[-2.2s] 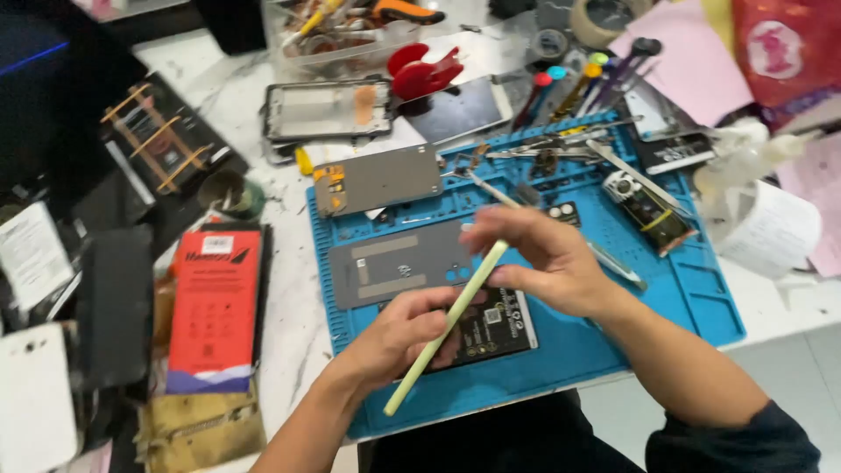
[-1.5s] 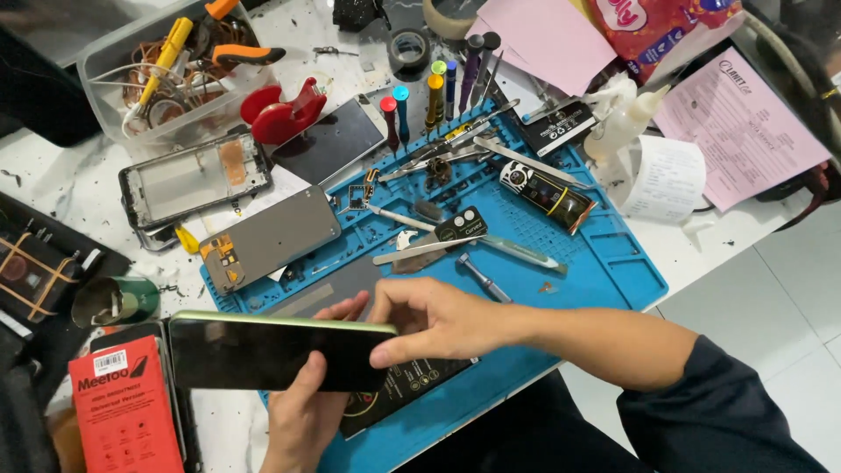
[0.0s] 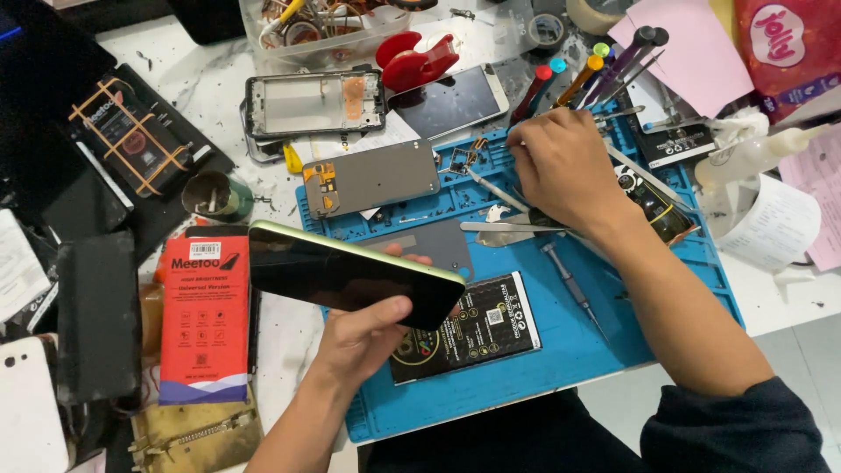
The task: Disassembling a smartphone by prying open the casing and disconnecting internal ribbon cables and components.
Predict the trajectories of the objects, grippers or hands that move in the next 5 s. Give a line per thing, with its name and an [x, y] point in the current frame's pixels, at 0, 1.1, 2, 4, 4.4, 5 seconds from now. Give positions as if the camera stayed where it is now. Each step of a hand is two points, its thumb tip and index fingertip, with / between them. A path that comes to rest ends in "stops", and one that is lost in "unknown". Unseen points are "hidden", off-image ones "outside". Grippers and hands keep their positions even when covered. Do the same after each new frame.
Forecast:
light green smartphone: [356, 276] [360, 287] [358, 283] hidden [386, 397] [412, 363]
long thin metal pry tool: hidden [560, 222] [550, 222] hidden hidden [650, 351]
left hand: [407, 311]/[398, 245] [418, 309]/[418, 258] [424, 318]/[416, 261] unknown
right hand: [515, 147]/[514, 145] [476, 273]/[474, 259] [469, 273]/[472, 260] unknown

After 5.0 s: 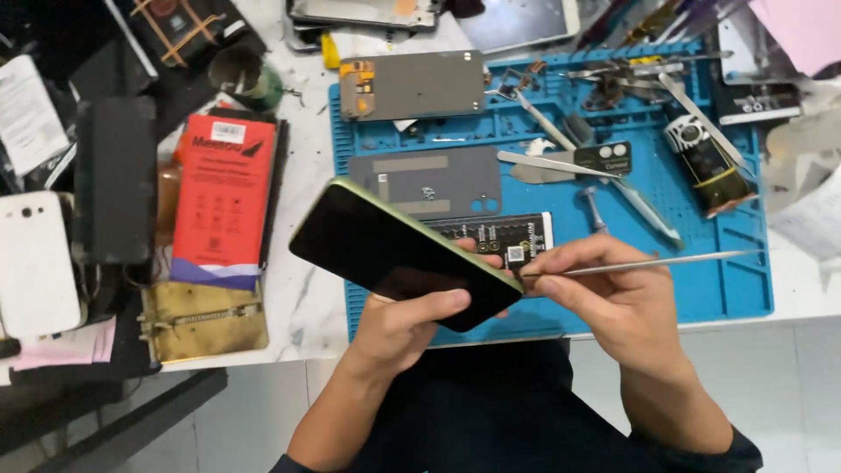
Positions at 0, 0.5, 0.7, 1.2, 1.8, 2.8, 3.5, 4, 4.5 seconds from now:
light green smartphone: [405, 256] [447, 271] [438, 274] [428, 273] [450, 234] [461, 242] [461, 300] [406, 270] [412, 205]
long thin metal pry tool: [637, 265] [691, 268] [681, 267] [658, 295] [658, 287] [603, 348] [681, 248] [651, 172] [638, 165]
left hand: [468, 295]/[476, 247] [501, 313]/[508, 267] [495, 317]/[503, 271] [492, 315]/[499, 270] [523, 277]/[517, 230] [531, 265]/[521, 223] [524, 308]/[527, 271] [472, 291]/[466, 245] [457, 241]/[460, 199]
right hand: [541, 282]/[546, 267] [570, 299]/[571, 282] [559, 297]/[561, 282] [556, 291]/[558, 283] [574, 246]/[580, 252] [560, 248]/[555, 255] [610, 268]/[605, 246] [669, 219]/[666, 199] [676, 195]/[677, 186]

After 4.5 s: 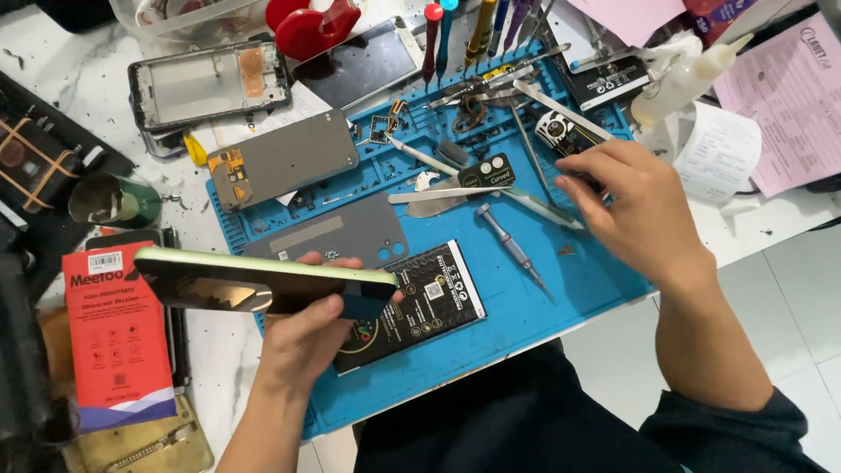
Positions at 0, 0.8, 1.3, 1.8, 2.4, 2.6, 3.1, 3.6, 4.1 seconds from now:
light green smartphone: [267, 282] [246, 298] [255, 310] [255, 308] [254, 302] [261, 302] [260, 308] [271, 296] [272, 303]
white-handled needle tool: [424, 158] [436, 173] [435, 219] [438, 222] [437, 224] [435, 224] [441, 224] hidden hidden
left hand: [336, 302]/[321, 259] [318, 296]/[323, 263] [329, 301]/[310, 272] [330, 299]/[312, 271] [327, 292]/[309, 262] [328, 287]/[326, 251] [333, 296]/[320, 268] [338, 279]/[325, 243] [339, 283]/[337, 248]
right hand: [559, 181]/[558, 171] [397, 177]/[364, 149] [384, 263]/[359, 252] [387, 265]/[366, 256] [380, 252]/[362, 246] [380, 247]/[360, 236] [389, 258]/[367, 252] [389, 239]/[368, 229] [388, 242]/[368, 237]

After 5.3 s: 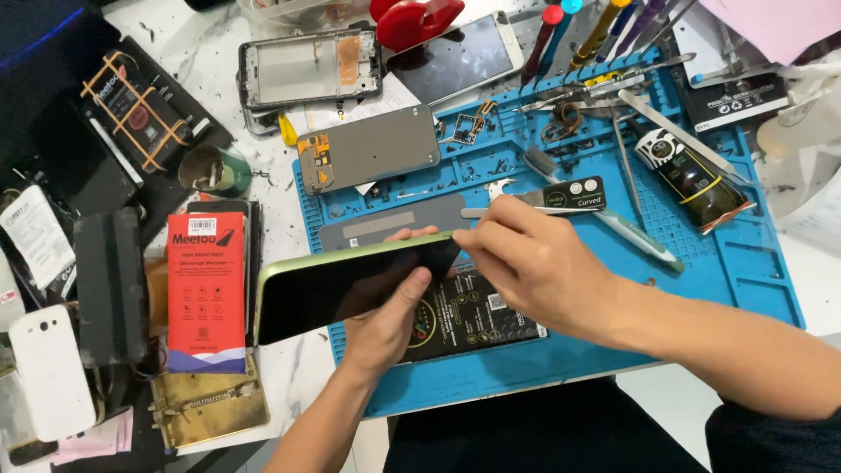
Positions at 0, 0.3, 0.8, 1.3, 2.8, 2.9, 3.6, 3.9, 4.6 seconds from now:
light green smartphone: [357, 284] [355, 274] [372, 255] [346, 247] [311, 257] [348, 244] [407, 216] [408, 221] [401, 226]
left hand: [422, 276]/[413, 236] [416, 270]/[404, 230] [440, 284]/[439, 251] [419, 287]/[410, 227] [364, 300]/[355, 258] [398, 295]/[398, 242] [435, 239]/[431, 202] [451, 235]/[435, 205] [451, 231]/[430, 209]
right hand: [465, 243]/[475, 246] [468, 240]/[464, 233] [469, 259]/[457, 257] [452, 267]/[433, 263] [533, 152]/[517, 95] [577, 141]/[567, 118] [524, 222]/[517, 213] [500, 268]/[486, 259] [496, 265]/[481, 253]

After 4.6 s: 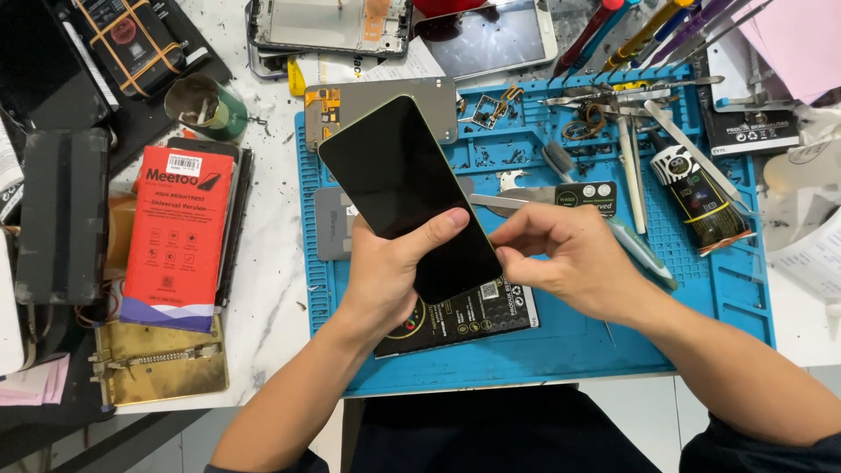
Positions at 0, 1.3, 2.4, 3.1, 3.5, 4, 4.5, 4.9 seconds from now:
light green smartphone: [410, 200] [493, 280] [463, 322] [441, 326] [446, 338] [477, 226] [459, 207] [447, 206]
left hand: [465, 213]/[444, 187] [549, 333]/[531, 276] [499, 278]/[459, 274] [495, 308]/[453, 285] [503, 317]/[474, 294] [265, 161]/[434, 172] [403, 199]/[399, 168] [398, 179]/[379, 145]
right hand: [501, 256]/[487, 242] [557, 216]/[544, 179] [537, 274]/[558, 251] [529, 296]/[554, 258] [535, 315]/[505, 264] [612, 225]/[610, 134] [588, 217]/[576, 184] [574, 229]/[555, 198]

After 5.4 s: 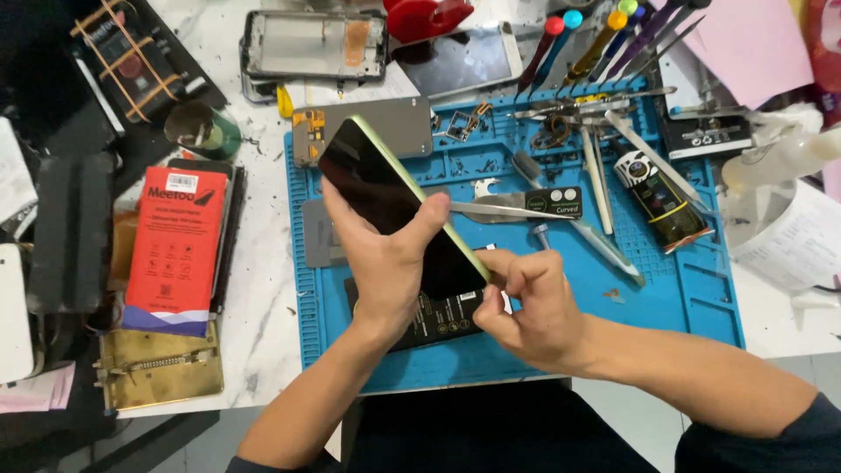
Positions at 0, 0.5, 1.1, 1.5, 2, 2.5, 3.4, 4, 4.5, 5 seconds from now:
light green smartphone: [405, 208] [401, 204] [465, 251] [480, 267] [465, 262] [461, 273] [450, 263] [470, 266] [445, 281] [401, 253]
left hand: [459, 199]/[358, 153] [454, 200]/[356, 134] [514, 268]/[416, 157] [524, 292]/[447, 168] [480, 305]/[469, 165] [467, 320]/[472, 184] [489, 280]/[442, 156] [506, 285]/[438, 164] [450, 278]/[476, 196] [360, 241]/[485, 193]
right hand: [479, 284]/[498, 284] [474, 296]/[492, 273] [514, 230]/[511, 165] [538, 202]/[522, 183] [532, 225]/[559, 200] [514, 247]/[506, 205] [501, 271]/[466, 218] [506, 267]/[475, 201] [514, 258]/[494, 191] [602, 401]/[585, 374]

